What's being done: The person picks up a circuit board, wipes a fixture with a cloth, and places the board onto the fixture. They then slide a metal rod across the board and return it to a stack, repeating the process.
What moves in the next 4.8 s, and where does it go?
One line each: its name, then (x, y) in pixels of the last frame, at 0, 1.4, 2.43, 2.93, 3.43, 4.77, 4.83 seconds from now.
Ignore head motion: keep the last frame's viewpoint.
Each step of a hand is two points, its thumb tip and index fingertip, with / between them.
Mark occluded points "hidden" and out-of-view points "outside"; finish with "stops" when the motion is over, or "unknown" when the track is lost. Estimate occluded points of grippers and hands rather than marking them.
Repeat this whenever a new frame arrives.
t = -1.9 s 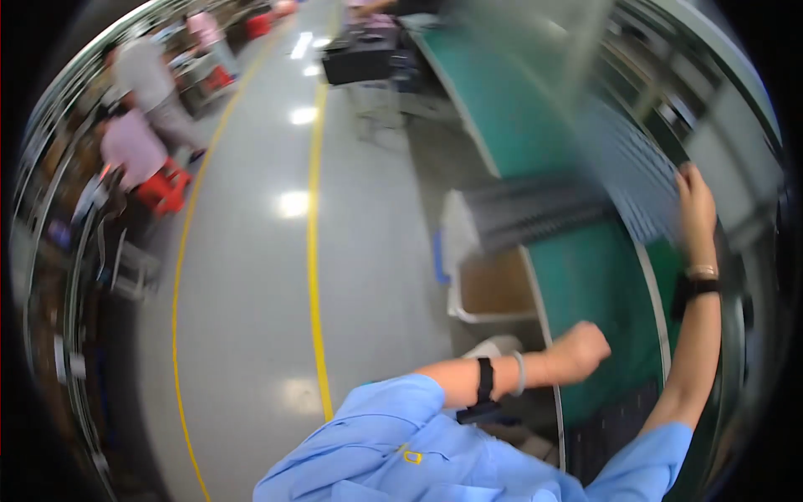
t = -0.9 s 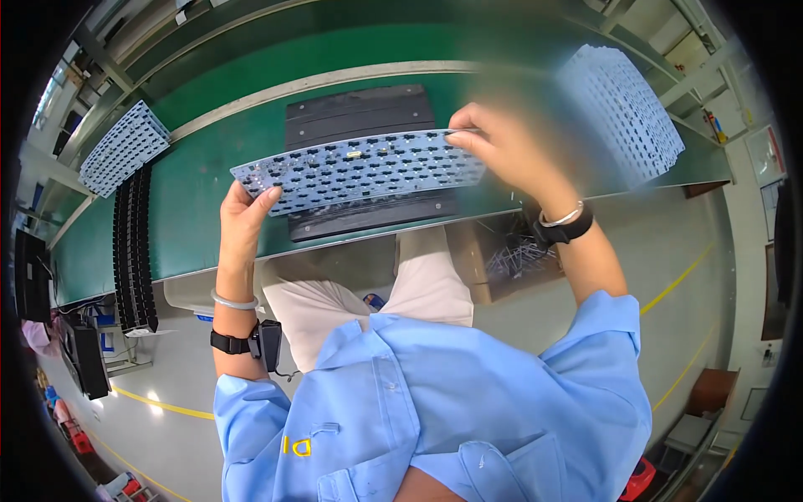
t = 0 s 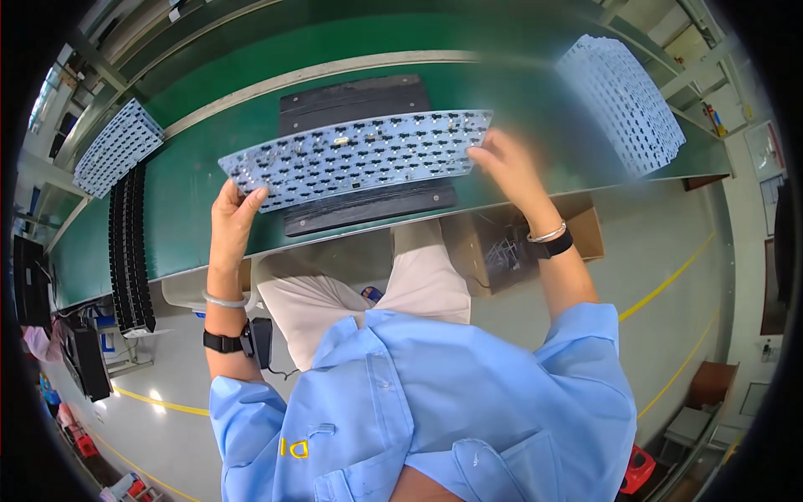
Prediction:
light blue keyboard circuit board: (358, 156) (300, 89) (258, 118) (264, 129) (270, 136) stops
black cloth: (528, 161) (528, 161) (528, 161) (546, 137) (556, 140) (543, 126) (545, 122)
left hand: (268, 188)/(265, 173) (213, 169)/(218, 153) (195, 200)/(197, 186) (197, 204)/(198, 191) stops
right hand: (473, 153)/(475, 152) (477, 153)/(477, 147) (624, 217)/(625, 209) (559, 137)/(560, 131) (582, 112)/(588, 109) (555, 105)/(554, 95) (564, 97)/(564, 88)

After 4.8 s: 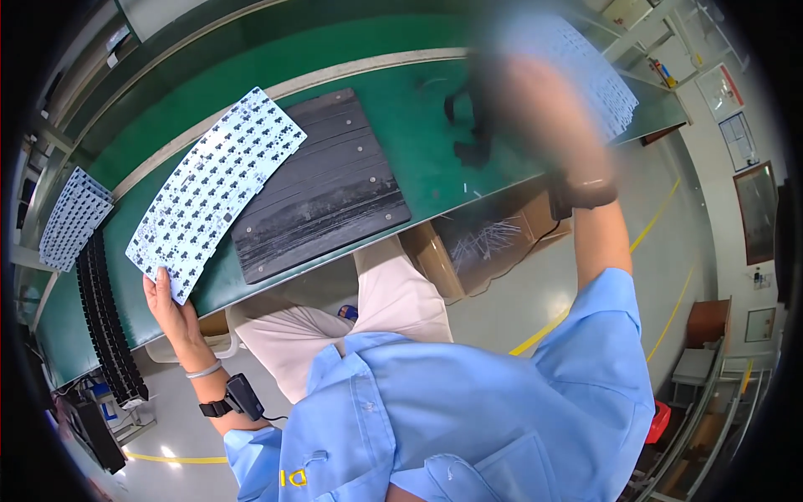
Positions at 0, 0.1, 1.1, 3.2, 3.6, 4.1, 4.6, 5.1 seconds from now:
light blue keyboard circuit board: (211, 188) (211, 190) (211, 191) (209, 191) (210, 192) (212, 188) (218, 182) (231, 189)
black cloth: (479, 119) (480, 114) (456, 137) (542, 90) (455, 118) (456, 175) (507, 151) (492, 143)
left hand: (159, 272)/(155, 257) (158, 271)/(154, 256) (159, 272)/(154, 256) (156, 273)/(152, 258) (159, 273)/(154, 257) (158, 273)/(153, 257) (163, 269)/(155, 254) (159, 259)/(154, 239)
right hand: (488, 95)/(486, 84) (497, 85)/(495, 75) (453, 121)/(451, 112) (561, 68)/(550, 55) (475, 121)/(466, 105) (488, 182)/(468, 174) (524, 168)/(508, 148) (352, 141)/(358, 129)

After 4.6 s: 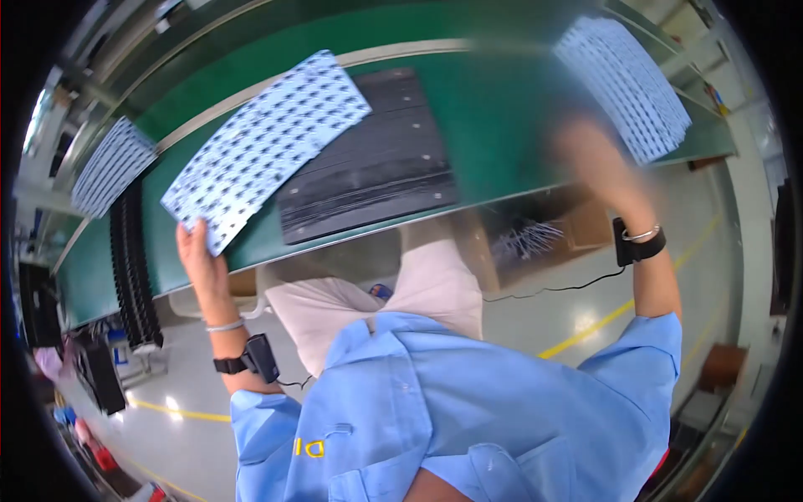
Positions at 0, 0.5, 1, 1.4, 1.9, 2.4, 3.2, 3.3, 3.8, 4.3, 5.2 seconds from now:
light blue keyboard circuit board: (263, 144) (277, 147) (288, 158) (282, 160) (281, 162) (284, 161) (281, 167) (282, 162) (308, 149) (206, 129) (215, 140)
black cloth: (558, 144) (545, 134) (528, 122) (512, 112) (512, 112) (512, 112) (512, 112) (512, 112) (514, 118) (515, 123) (345, 192)
left hand: (197, 223)/(191, 208) (194, 211)/(191, 191) (201, 209)/(199, 189) (207, 208)/(208, 194) (207, 204)/(208, 188) (209, 204)/(210, 187) (202, 200)/(204, 187) (202, 194)/(206, 182) (225, 174)/(231, 169) (165, 215)/(168, 200) (169, 213)/(170, 202)
right hand: (574, 163)/(559, 140) (404, 111)/(411, 101) (405, 127)/(413, 132) (419, 127)/(432, 127) (426, 127)/(424, 120) (418, 133)/(422, 129) (418, 129)/(415, 118) (414, 126)/(415, 119) (402, 115)/(411, 117) (532, 128)/(527, 110) (369, 182)/(355, 180)

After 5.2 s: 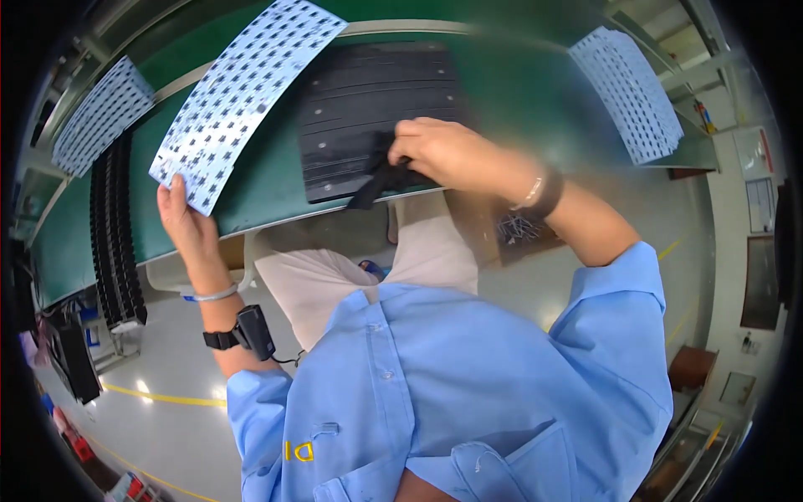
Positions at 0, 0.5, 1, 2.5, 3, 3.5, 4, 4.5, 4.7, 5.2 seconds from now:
light blue keyboard circuit board: (238, 98) (243, 96) (299, 74) (593, 78) (591, 78) (595, 80) (619, 100) (608, 111) stops
light blue keyboard circuit board: (104, 118) (104, 118) (104, 118) (104, 118) (104, 118) (104, 118) (104, 118) (104, 118) (99, 138) (97, 138)
black cloth: (384, 171) hidden hidden (513, 137) stops
left hand: (177, 176)/(176, 163) (172, 178)/(171, 164) (180, 169)/(176, 150) (174, 186)/(176, 173) (172, 187)/(174, 176) (176, 180)/(179, 169) (134, 244)/(133, 233) (77, 178)/(74, 163) (79, 147)/(78, 129) (76, 149)/(76, 145)
right hand: (416, 165)/(403, 162) (592, 183)/(585, 177) (542, 107)/(543, 68) (622, 82)/(627, 78) (618, 75)/(624, 74) (618, 79)/(623, 74) (602, 114)/(601, 94) (352, 192)/(339, 177) (351, 191)/(335, 182) (354, 194)/(336, 188)

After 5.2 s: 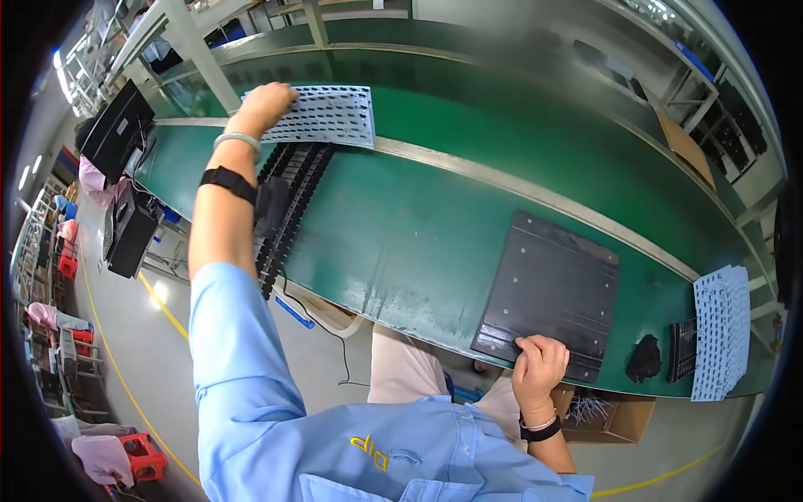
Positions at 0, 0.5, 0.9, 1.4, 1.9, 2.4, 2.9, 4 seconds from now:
light blue keyboard circuit board: (311, 115) (487, 166) (580, 340) (558, 329) (545, 330) (548, 314) (550, 282) (540, 267)
thin metal-like rod strip: hidden hidden hidden hidden hidden (540, 355) (546, 357) (638, 442)
left hand: (284, 106)/(287, 102) (406, 138)/(422, 119) (574, 340)/(590, 332) (488, 298)/(502, 250) (468, 312)/(466, 303) (485, 293)/(474, 288) (459, 268)/(464, 262) (440, 283)/(442, 266)
right hand: (530, 352)/(524, 342) (540, 351)/(550, 335) (628, 368)/(629, 354) (621, 360)/(615, 362) (624, 366)/(621, 368) (617, 339)/(619, 343) (630, 352)/(632, 343) (674, 446)/(679, 436)

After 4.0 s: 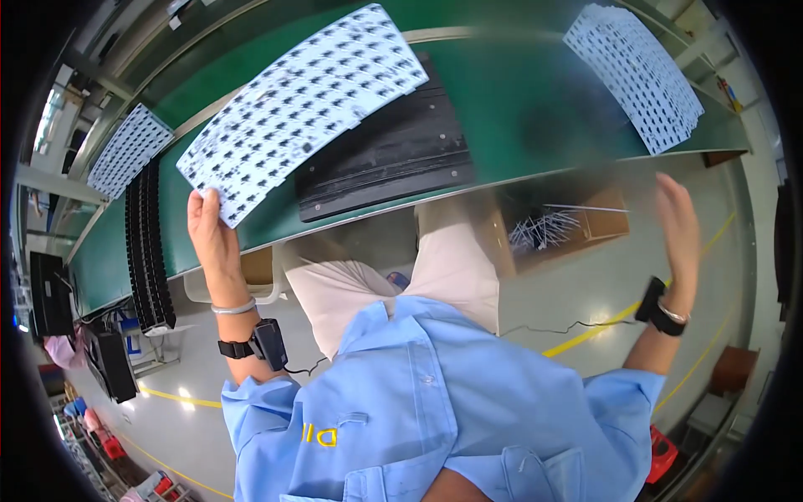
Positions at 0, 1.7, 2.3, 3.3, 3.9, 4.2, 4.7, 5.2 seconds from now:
light blue keyboard circuit board: (301, 110) (309, 142) (323, 128) (255, 111) (214, 119) (227, 122) (236, 117) (238, 122)
black cloth: (550, 133) hidden hidden (574, 109) (294, 181) (354, 160) (577, 158) hidden
left hand: (210, 190)/(209, 178) (222, 195)/(221, 182) (234, 175)/(235, 173) (186, 187)/(191, 179) (180, 199)/(183, 187) (182, 200)/(186, 191) (180, 205)/(183, 197) (179, 206)/(180, 199)
right hand: (661, 197)/(659, 182) (448, 111)/(462, 112) (438, 105)/(451, 109) (556, 124)/(549, 100) (286, 176)/(272, 175) (361, 158)/(345, 160) (598, 150)/(583, 146) (606, 146)/(598, 143)

